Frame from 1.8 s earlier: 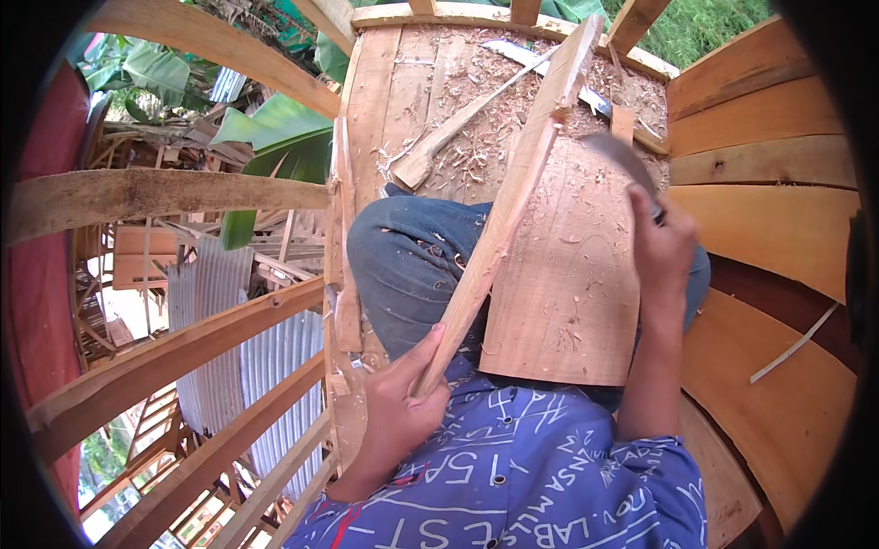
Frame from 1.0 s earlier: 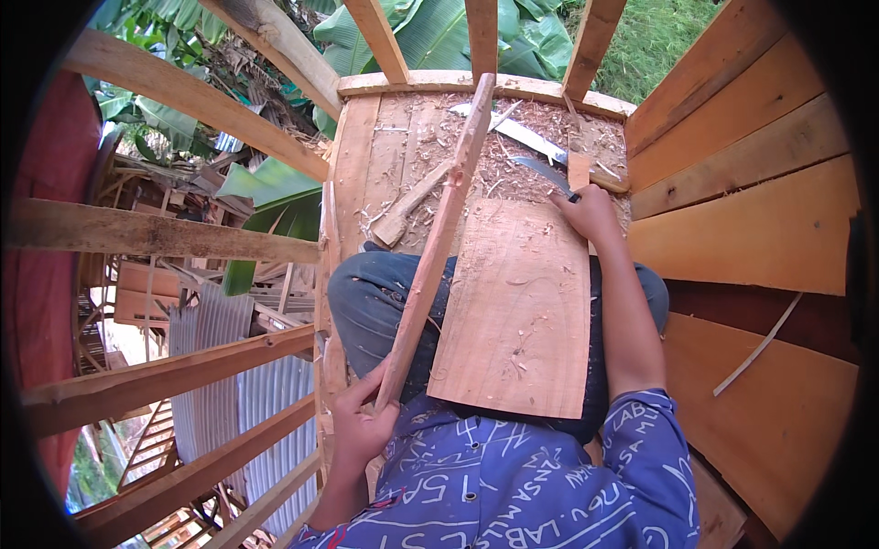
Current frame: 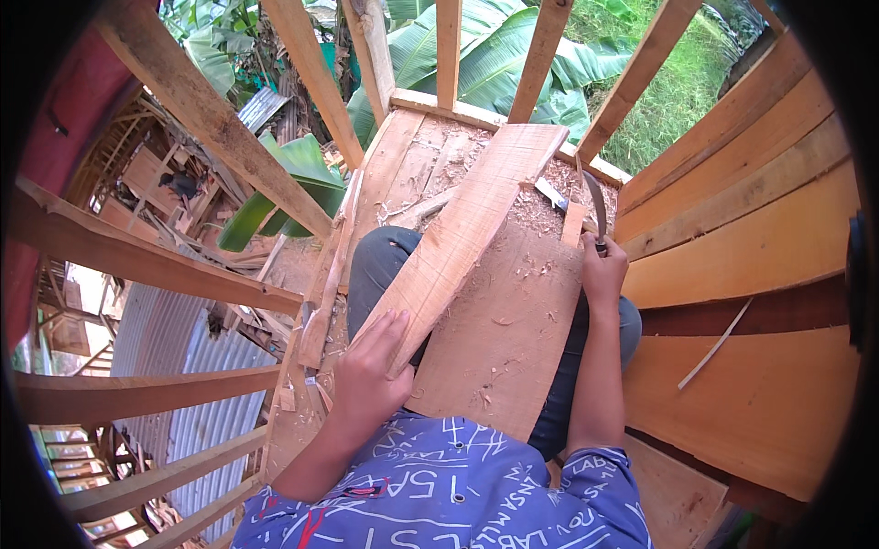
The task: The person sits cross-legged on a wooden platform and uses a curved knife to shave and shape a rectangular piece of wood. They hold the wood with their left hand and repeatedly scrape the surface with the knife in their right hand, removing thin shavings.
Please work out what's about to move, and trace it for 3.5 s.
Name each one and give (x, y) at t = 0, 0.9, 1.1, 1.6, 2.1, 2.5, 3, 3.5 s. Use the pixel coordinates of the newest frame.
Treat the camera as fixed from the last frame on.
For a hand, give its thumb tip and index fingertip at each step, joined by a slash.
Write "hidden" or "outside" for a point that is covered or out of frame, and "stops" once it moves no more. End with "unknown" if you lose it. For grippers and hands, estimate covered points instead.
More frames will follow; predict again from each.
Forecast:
curved knife: (600, 215) (508, 301) (510, 295) (477, 307) (512, 291) (470, 329) (479, 313) (627, 219)
left hand: (400, 366)/(403, 313) (422, 369)/(424, 306) (427, 366)/(426, 302) (409, 366)/(410, 305) (399, 366)/(403, 303) (403, 367)/(406, 303) (399, 369)/(391, 321) (391, 370)/(385, 322)
right hand: (590, 232)/(590, 247) (497, 307)/(542, 309) (495, 300)/(540, 303) (508, 339)/(500, 325) (525, 329)/(518, 323) (501, 356)/(496, 341) (507, 346)/(498, 343) (611, 260)/(599, 264)

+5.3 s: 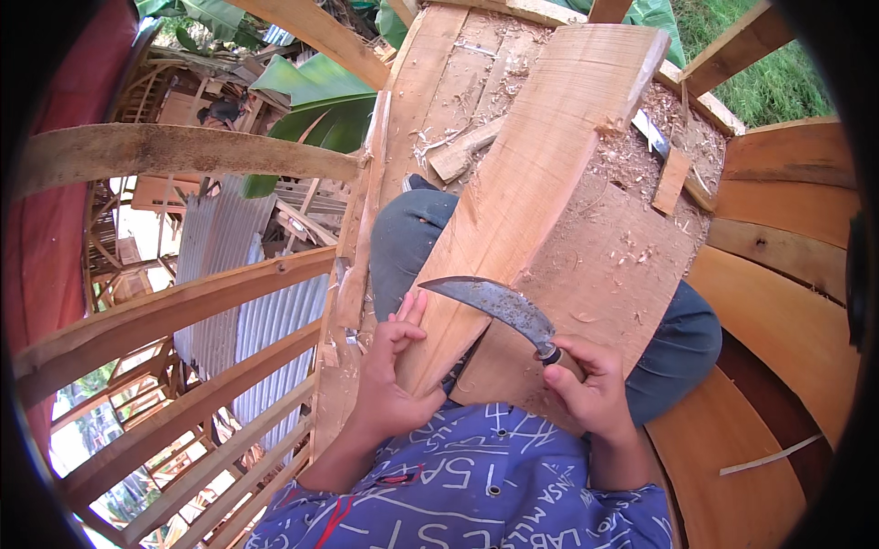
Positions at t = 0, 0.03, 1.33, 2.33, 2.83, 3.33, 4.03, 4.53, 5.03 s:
long wooden plank with a rough edge: (523, 189) (521, 189) (520, 189) (485, 171) (498, 169) (495, 166) (496, 163) (498, 166) (500, 170)
curved knife: (518, 312) (517, 313) (523, 314) (668, 241) (508, 306) (702, 256) (726, 244) (508, 294) (513, 286)
right hand: (542, 372)/(539, 348) (542, 371)/(540, 348) (546, 373)/(532, 355) (615, 316)/(613, 307) (523, 373)/(512, 357) (659, 317)/(648, 306) (683, 300)/(673, 293) (523, 360)/(522, 334) (528, 361)/(524, 336)

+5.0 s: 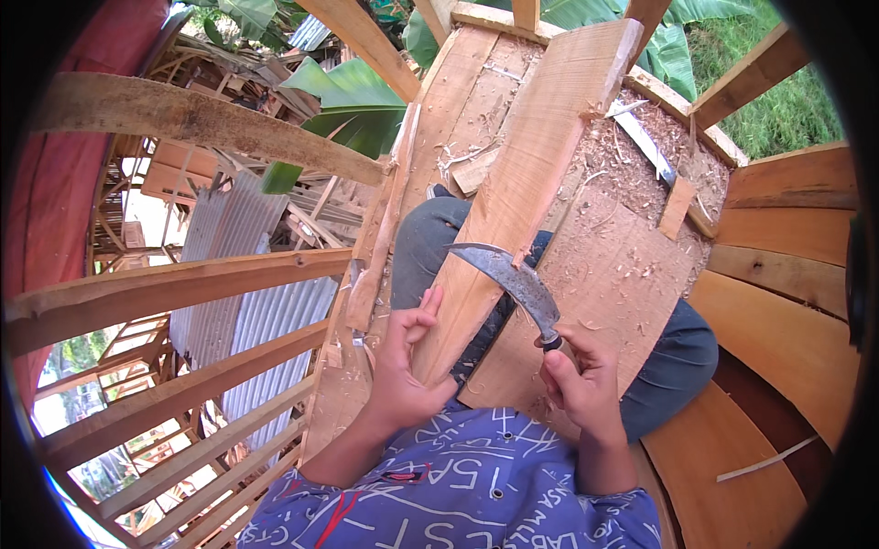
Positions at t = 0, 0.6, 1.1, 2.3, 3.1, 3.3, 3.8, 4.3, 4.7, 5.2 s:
curved knife: (529, 290) (525, 292) (525, 293) (510, 334) (598, 282) (747, 266) (551, 298) (729, 248) (540, 285) (700, 237)
right hand: (539, 360)/(536, 338) (536, 355)/(543, 327) (532, 352)/(547, 323) (544, 379)/(542, 353) (597, 335)/(598, 321) (712, 314)/(692, 304) (568, 355)/(572, 333) (675, 308)/(675, 294) (547, 352)/(551, 328) (660, 280)/(675, 271)

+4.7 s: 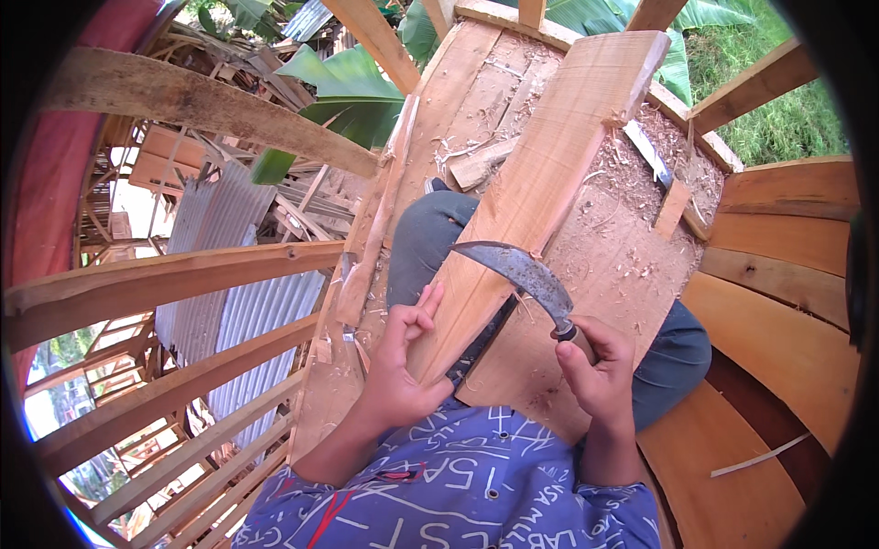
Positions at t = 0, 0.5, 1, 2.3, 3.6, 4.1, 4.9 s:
long wooden plank with a rough edge: (534, 192) (532, 188) (530, 187) (521, 183) (522, 184) (520, 182) (511, 162)
curved knife: (541, 284) (699, 241) (524, 288) (516, 298) (517, 289) (738, 238) (603, 261)
left hand: (435, 376)/(425, 332) (430, 378)/(420, 332) (436, 377)/(420, 330) (431, 370)/(413, 324) (436, 369)/(415, 324) (423, 367)/(417, 316) (420, 366)/(414, 316)
right hand: (549, 351)/(552, 327) (659, 282)/(673, 273) (536, 353)/(524, 339) (541, 353)/(540, 363) (547, 346)/(542, 338) (695, 286)/(680, 289) (583, 331)/(598, 307)

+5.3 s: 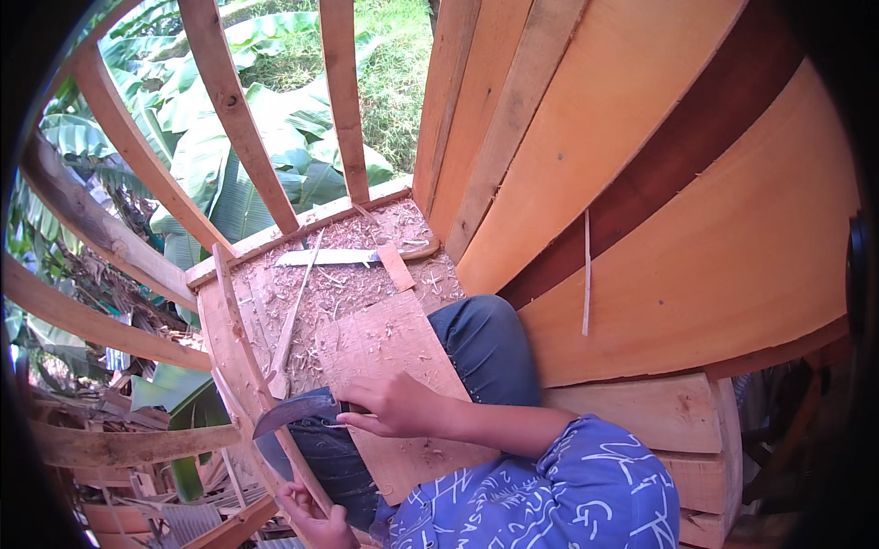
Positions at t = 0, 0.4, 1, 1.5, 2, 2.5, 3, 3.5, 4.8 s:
long wooden plank with a rough edge: (258, 384) (268, 382) (280, 369) (287, 365) (287, 365) (277, 367) (287, 366) (284, 366) (312, 370)
curved knife: (310, 408) (315, 426) (330, 361) (333, 438) (325, 376) (314, 395) (311, 372) (320, 411) (362, 373)
left hand: (336, 510)/(301, 486) (342, 508)/(303, 486) (352, 510)/(318, 494) (355, 510)/(320, 493) (355, 509)/(319, 492) (355, 510)/(319, 493) (358, 509)/(323, 493) (357, 508)/(321, 491) (375, 490)/(340, 481)
right hand: (346, 425)/(344, 404) (348, 426)/(353, 408) (351, 377)/(358, 365) (344, 415)/(368, 399) (336, 388)/(366, 373) (323, 401)/(356, 387) (319, 382)/(355, 371) (330, 414)/(364, 392) (368, 383)/(408, 361)

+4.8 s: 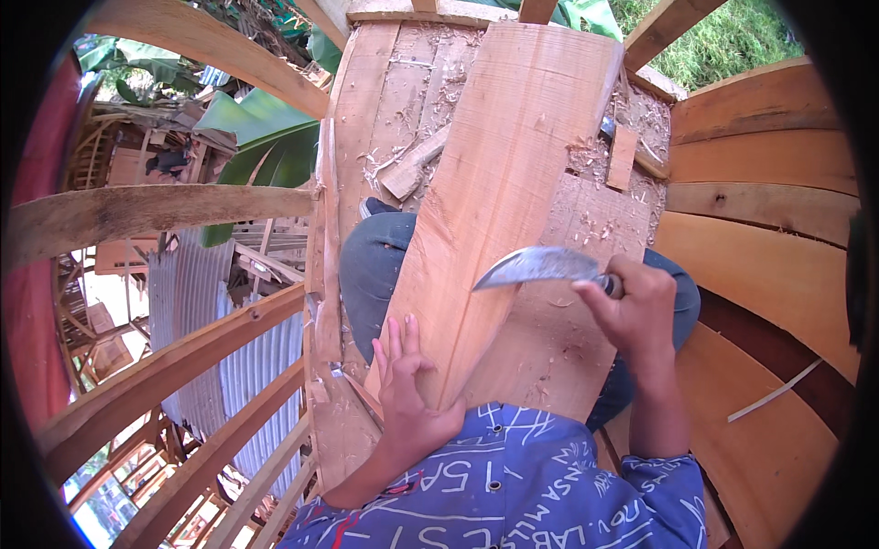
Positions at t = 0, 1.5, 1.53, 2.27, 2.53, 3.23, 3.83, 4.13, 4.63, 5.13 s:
long wooden plank with a rough edge: (488, 206) (485, 198) (485, 199) (489, 202) (486, 206) (490, 195) (493, 207) (500, 211) (493, 220) (488, 225)
curved knife: (556, 265) (554, 239) (557, 229) (536, 251) (595, 165) (512, 316) (522, 301) (534, 302) (555, 276) (581, 221)
left hand: (453, 390)/(429, 367) (455, 390)/(424, 364) (456, 390)/(423, 364) (451, 389)/(421, 361) (455, 387)/(428, 359) (446, 391)/(415, 362) (456, 386)/(430, 363) (457, 386)/(434, 362) (460, 384)/(443, 360) (462, 384)/(445, 360)
right hand: (563, 289)/(611, 295) (547, 253)/(608, 252) (548, 248)/(608, 246) (560, 247)/(603, 265) (594, 185)/(632, 215) (518, 325)/(573, 306) (542, 307)/(591, 308) (543, 316)/(597, 317) (560, 289)/(613, 291) (580, 237)/(627, 250)

